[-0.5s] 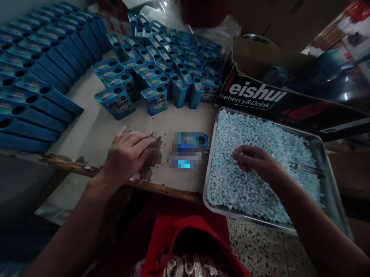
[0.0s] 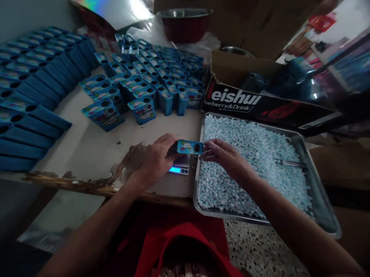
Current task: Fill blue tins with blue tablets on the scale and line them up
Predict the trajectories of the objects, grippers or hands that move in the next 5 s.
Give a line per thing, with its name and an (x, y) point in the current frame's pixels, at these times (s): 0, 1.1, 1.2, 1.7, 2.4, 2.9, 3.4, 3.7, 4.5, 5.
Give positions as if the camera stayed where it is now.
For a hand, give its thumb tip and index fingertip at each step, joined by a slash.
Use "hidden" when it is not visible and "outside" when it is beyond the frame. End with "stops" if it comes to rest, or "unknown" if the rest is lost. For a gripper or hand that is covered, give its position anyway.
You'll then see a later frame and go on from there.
blue tin: (189, 148) (208, 144) (208, 143) (228, 135) (179, 146) (176, 147) stops
left hand: (182, 150)/(186, 142) (217, 155)/(232, 154) (219, 156)/(235, 156) (234, 154)/(244, 158) (180, 150)/(171, 137) (161, 151)/(150, 128) (134, 137)/(126, 125) (134, 134)/(126, 123) (141, 145)/(138, 131) (143, 150)/(141, 137)
right hand: (210, 142)/(204, 146) (220, 145)/(214, 142) (221, 146)/(215, 142) (224, 144)/(221, 142) (218, 146)/(217, 143) (216, 150)/(214, 146) (217, 149)/(213, 146) (213, 145)/(210, 143) (184, 147)/(178, 140) (190, 135)/(186, 135)

